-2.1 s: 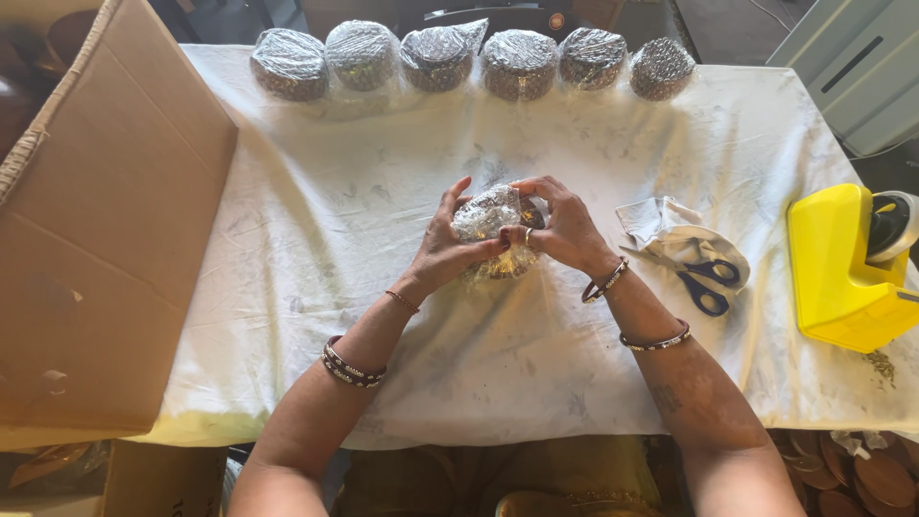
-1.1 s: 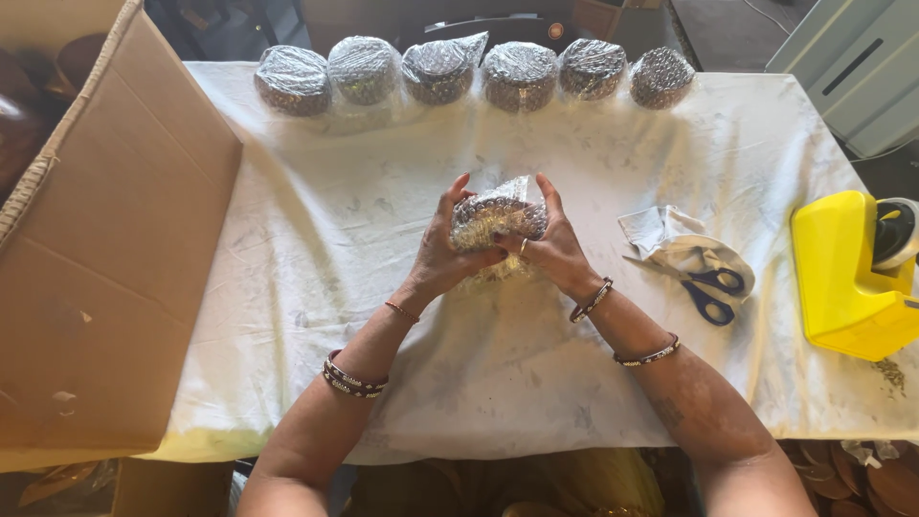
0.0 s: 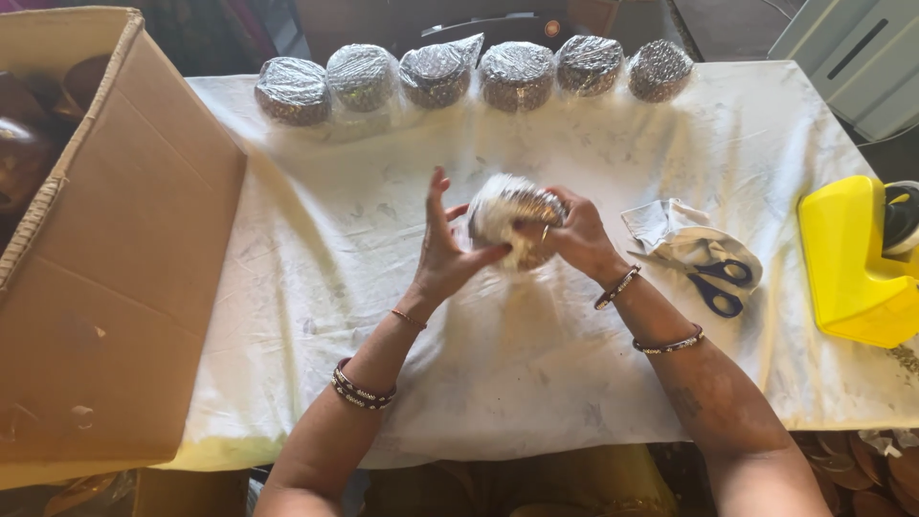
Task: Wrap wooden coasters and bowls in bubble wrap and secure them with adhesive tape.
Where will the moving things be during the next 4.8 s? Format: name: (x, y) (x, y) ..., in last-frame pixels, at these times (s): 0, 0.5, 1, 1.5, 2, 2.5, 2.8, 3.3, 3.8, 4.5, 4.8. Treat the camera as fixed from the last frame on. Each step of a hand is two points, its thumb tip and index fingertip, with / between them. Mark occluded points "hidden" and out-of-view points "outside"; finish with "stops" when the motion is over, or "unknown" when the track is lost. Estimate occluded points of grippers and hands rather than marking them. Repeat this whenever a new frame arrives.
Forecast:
bubble-wrapped round wooden piece: (514, 220) (484, 211) (488, 206) (475, 215) (487, 227) (485, 232) (486, 235) (486, 232) (492, 233) stops
left hand: (512, 262)/(448, 171) (490, 231)/(438, 188) (478, 221)/(432, 197) (476, 224)/(451, 195) (494, 241)/(463, 195) (491, 245)/(460, 203) (492, 247)/(458, 204) (492, 245)/(458, 202) (498, 246)/(466, 205) stops
right hand: (516, 228)/(526, 199) (503, 212)/(500, 202) (503, 218)/(496, 206) (519, 216)/(522, 252) (754, 167)/(741, 161) outside outside/(912, 261) (905, 252)/(897, 253) outside outside/(917, 312) outside

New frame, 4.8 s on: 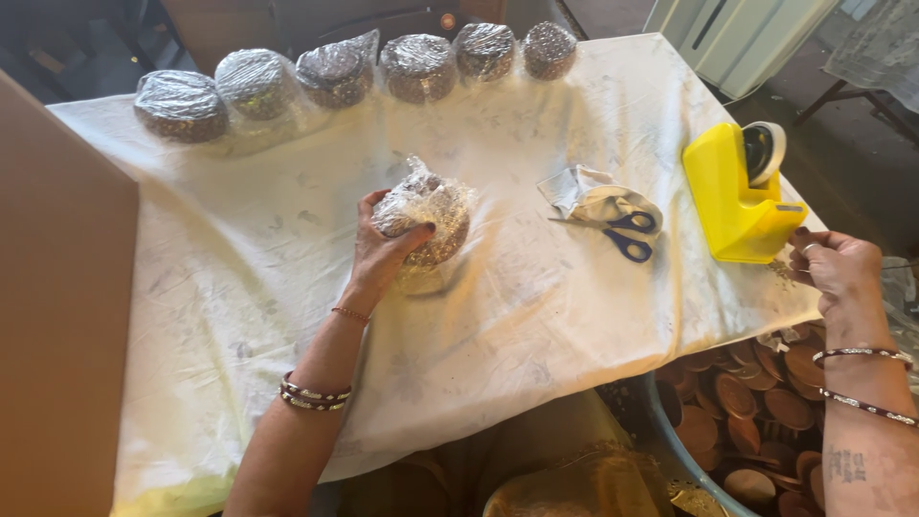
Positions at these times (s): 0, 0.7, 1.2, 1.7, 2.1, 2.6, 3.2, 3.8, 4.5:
bubble-wrapped round wooden piece: (424, 218) (426, 214) (420, 215) (420, 218) (422, 217) (420, 216) (404, 208) (429, 205) (439, 200)
left hand: (430, 227)/(391, 191) (432, 226)/(391, 188) (431, 226)/(392, 190) (434, 228)/(396, 187) (430, 222)/(388, 190) (428, 219)/(387, 188) (391, 198)/(397, 192) (411, 206)/(382, 165) (444, 208)/(441, 195)
right hand: (796, 235)/(794, 240) (510, 242)/(504, 242) (440, 223)/(451, 237) (444, 224)/(453, 238) (444, 225)/(456, 238) (452, 225)/(469, 242) (432, 265)/(411, 235) (453, 211)/(457, 209) (460, 200)/(459, 194)

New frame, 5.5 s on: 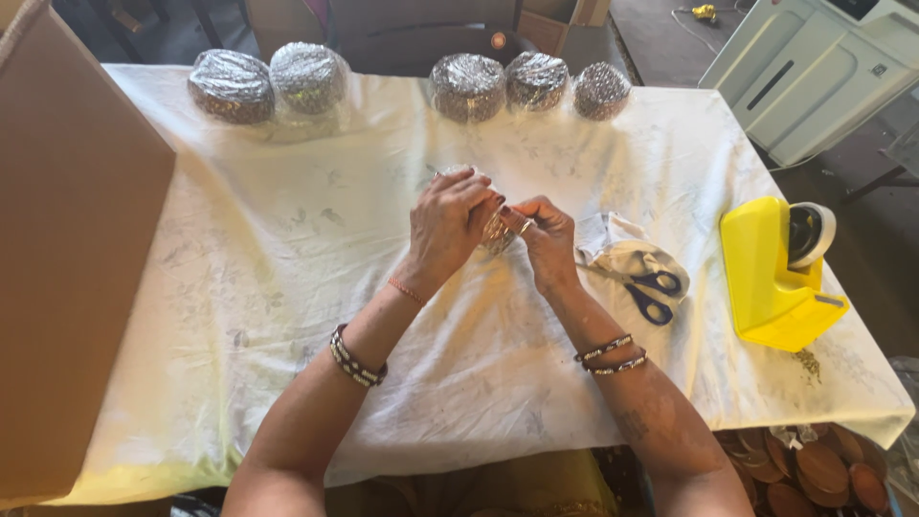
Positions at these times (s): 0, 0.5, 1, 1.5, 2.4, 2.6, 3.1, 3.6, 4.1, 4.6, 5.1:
bubble-wrapped round wooden piece: (480, 214) (476, 216) (473, 213) (480, 215) (464, 216) (447, 205) (461, 215) (461, 209) (455, 212) (460, 217) (470, 236)
left hand: (496, 200)/(490, 195) (485, 221)/(496, 203) (465, 225)/(459, 179) (472, 220)/(475, 198) (456, 220)/(452, 188) (425, 199)/(421, 171) (457, 229)/(462, 193) (453, 215)/(452, 183) (445, 217)/(442, 185) (456, 220)/(456, 187) (458, 224)/(467, 199)
right hand: (506, 212)/(510, 212) (506, 217)/(505, 223) (475, 234)/(513, 179) (489, 218)/(508, 197) (525, 207)/(545, 172) (506, 221)/(550, 173) (452, 251)/(468, 191) (487, 236)/(504, 260) (476, 301)/(488, 313) (493, 211)/(493, 179) (490, 226)/(493, 181)

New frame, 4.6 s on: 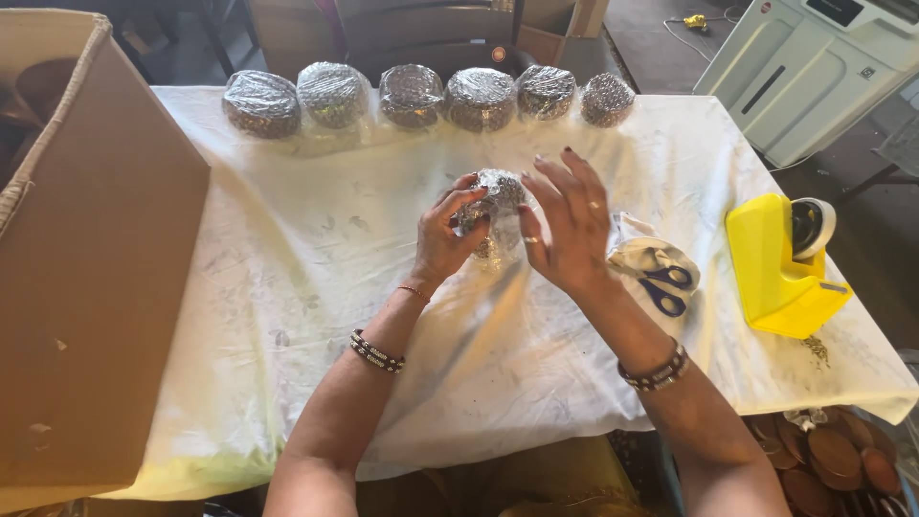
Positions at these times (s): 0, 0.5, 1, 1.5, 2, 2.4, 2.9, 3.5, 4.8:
bubble-wrapped round wooden piece: (488, 215) (498, 234) (499, 233) (509, 239) (521, 237) (521, 238) (521, 240) (521, 242) (519, 250)
left hand: (484, 219)/(484, 187) (486, 223)/(493, 198) (494, 224)/(491, 193) (511, 233)/(513, 198) (512, 228)/(517, 204) (513, 229)/(520, 206) (516, 232)/(522, 211) (515, 234)/(520, 211) (523, 249)/(520, 217)
right hand: (527, 207)/(527, 177) (517, 224)/(520, 181) (521, 227)/(509, 199) (538, 238)/(519, 204) (772, 258)/(775, 248) (830, 258)/(821, 265) (859, 290)/(852, 294) (827, 313)/(820, 314) (532, 212)/(534, 230)

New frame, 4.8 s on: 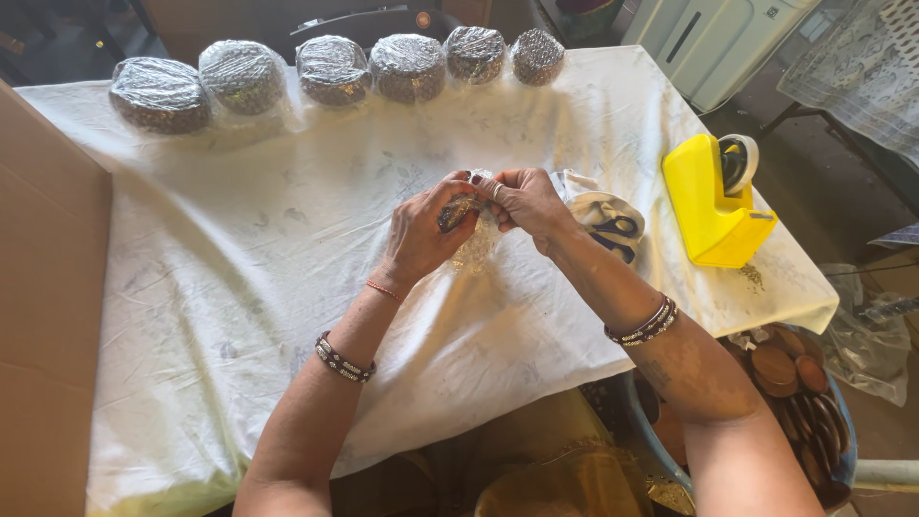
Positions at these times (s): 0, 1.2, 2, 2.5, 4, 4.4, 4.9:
bubble-wrapped round wooden piece: (471, 221) (473, 216) (467, 215) (473, 209) (474, 198) (482, 193) (448, 175)
left hand: (474, 220)/(468, 187) (471, 216)/(471, 175) (462, 209)/(454, 173) (465, 203)/(455, 159) (476, 209)/(442, 148) (498, 252)/(480, 166) (446, 196)/(431, 162)
right hand: (480, 180)/(483, 199) (480, 191)/(492, 218) (516, 187)/(518, 187) (490, 198)/(485, 175) (495, 208)/(497, 169) (503, 194)/(499, 170) (516, 181)/(499, 172)

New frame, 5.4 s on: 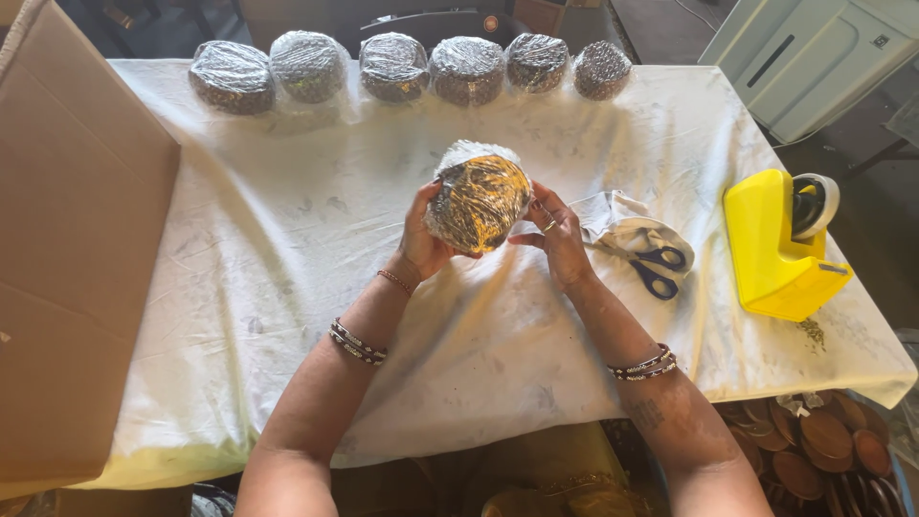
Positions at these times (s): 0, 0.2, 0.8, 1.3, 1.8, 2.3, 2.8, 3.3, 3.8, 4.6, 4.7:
bubble-wrapped round wooden piece: (478, 200) (488, 207) (506, 191) (505, 190) (600, 104) (674, 83) (669, 80) stops
left hand: (431, 181)/(476, 180) (446, 182)/(491, 191) (490, 213)/(481, 193) (480, 205)/(479, 192) (520, 271)/(515, 225) (521, 270)/(516, 232) stops
right hand: (531, 200)/(522, 182) (525, 207)/(512, 188) (546, 195)/(536, 199) (549, 197)/(531, 199) (630, 115)/(619, 118) (696, 85)/(682, 106) (673, 89)/(664, 108) (663, 88)/(683, 115) (587, 89)/(627, 54) (652, 74)/(710, 61) (641, 89)/(696, 71)

